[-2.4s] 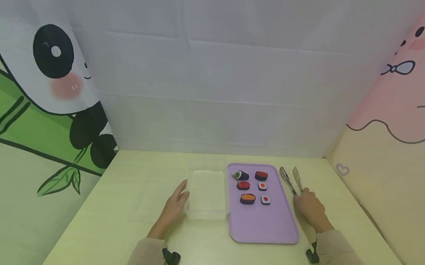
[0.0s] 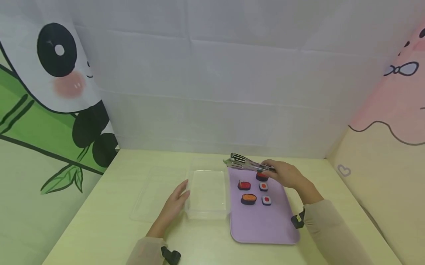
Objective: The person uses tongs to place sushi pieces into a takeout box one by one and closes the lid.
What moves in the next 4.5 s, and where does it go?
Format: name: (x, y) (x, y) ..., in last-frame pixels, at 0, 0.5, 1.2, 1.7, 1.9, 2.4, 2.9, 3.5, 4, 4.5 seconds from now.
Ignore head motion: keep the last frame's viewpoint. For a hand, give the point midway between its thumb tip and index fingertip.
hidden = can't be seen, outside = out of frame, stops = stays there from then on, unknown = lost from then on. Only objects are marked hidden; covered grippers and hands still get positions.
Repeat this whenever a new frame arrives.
metal tongs: (254, 165) (222, 169) (216, 172) (221, 172) (233, 168) (261, 171) (263, 181) (261, 174) (237, 172) (217, 180)
cone-shaped hand roll sushi: (233, 163) (205, 170) (202, 176) stops
red-topped oval sushi with green garnish: (244, 185) (244, 185) (244, 185) (244, 185) (244, 185) (244, 185) (244, 185) (242, 176) (217, 175) (200, 185)
right hand: (255, 170) (226, 171) (218, 173) (224, 173) (234, 170) (263, 174) (265, 183) (264, 175) (240, 172) (221, 179)

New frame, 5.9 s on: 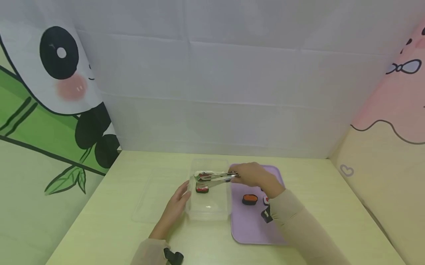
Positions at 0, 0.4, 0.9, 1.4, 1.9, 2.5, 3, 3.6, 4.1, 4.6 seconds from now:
metal tongs: (220, 177) (248, 175) (271, 191) (269, 194) (263, 182) (226, 185) (215, 191) (216, 193) (229, 183) (276, 173)
orange-topped oval sushi: (250, 199) (250, 199) (250, 199) (250, 198) (241, 185) (207, 191) (199, 198) (201, 200) stops
right hand: (226, 179) (252, 177) (274, 193) (274, 195) (268, 185) (233, 185) (221, 190) (222, 193) (235, 183) (278, 175)

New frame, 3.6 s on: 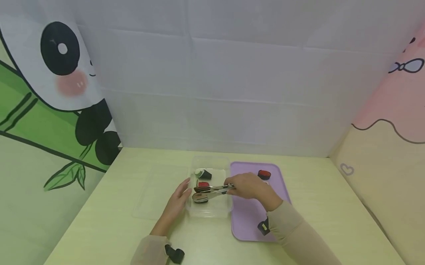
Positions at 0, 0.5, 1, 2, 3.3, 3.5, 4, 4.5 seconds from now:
metal tongs: (215, 191) (229, 181) (276, 172) (273, 171) (232, 169) (233, 168) (245, 164) (274, 173)
red roe oval sushi: (264, 174) (264, 174) (264, 174) (254, 173) (218, 174) (218, 180) stops
right hand: (221, 191) (235, 182) (279, 174) (277, 171) (237, 169) (237, 170) (248, 166) (277, 175)

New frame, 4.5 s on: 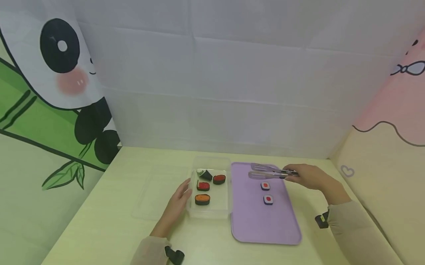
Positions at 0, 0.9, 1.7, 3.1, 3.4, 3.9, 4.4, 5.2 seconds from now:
metal tongs: (274, 172) (281, 182) (245, 174) (276, 182) (285, 191) (288, 197) (273, 187) (241, 186)
square maki with orange center: (265, 185) (263, 184) (226, 177) (223, 189) stops
square maki with red center: (268, 199) (268, 199) (268, 199) (268, 199) (268, 199) (268, 200) (251, 188) (221, 190)
right hand: (278, 174) (284, 184) (249, 176) (278, 184) (288, 194) (290, 199) (275, 190) (246, 188)

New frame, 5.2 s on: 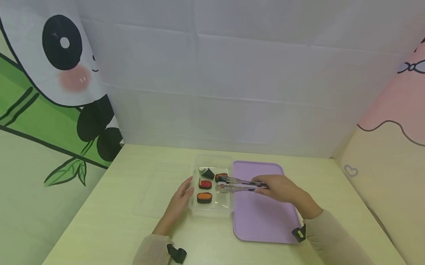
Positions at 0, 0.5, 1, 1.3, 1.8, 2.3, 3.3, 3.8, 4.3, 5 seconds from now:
metal tongs: (243, 185) (240, 186) (249, 178) (256, 174) (280, 171) (298, 174) (299, 191) stops
square maki with red center: (223, 189) (221, 193) (221, 198) stops
right hand: (248, 187) (246, 188) (253, 182) (260, 179) (278, 178) (294, 180) (295, 189) (295, 190) (294, 184) (214, 168)

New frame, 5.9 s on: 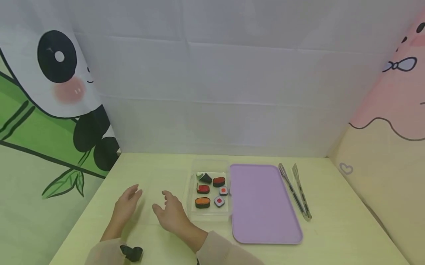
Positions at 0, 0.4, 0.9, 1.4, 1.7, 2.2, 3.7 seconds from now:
clear plastic lid: (158, 197) (158, 197) (158, 197) (158, 198) (158, 198) (154, 201) (179, 185)
left hand: (133, 187) (134, 189) (137, 190) (138, 191) (136, 192) (130, 196) (157, 177)
right hand: (152, 197) (154, 199) (164, 197) (168, 197) (170, 197) (166, 196) (195, 173)

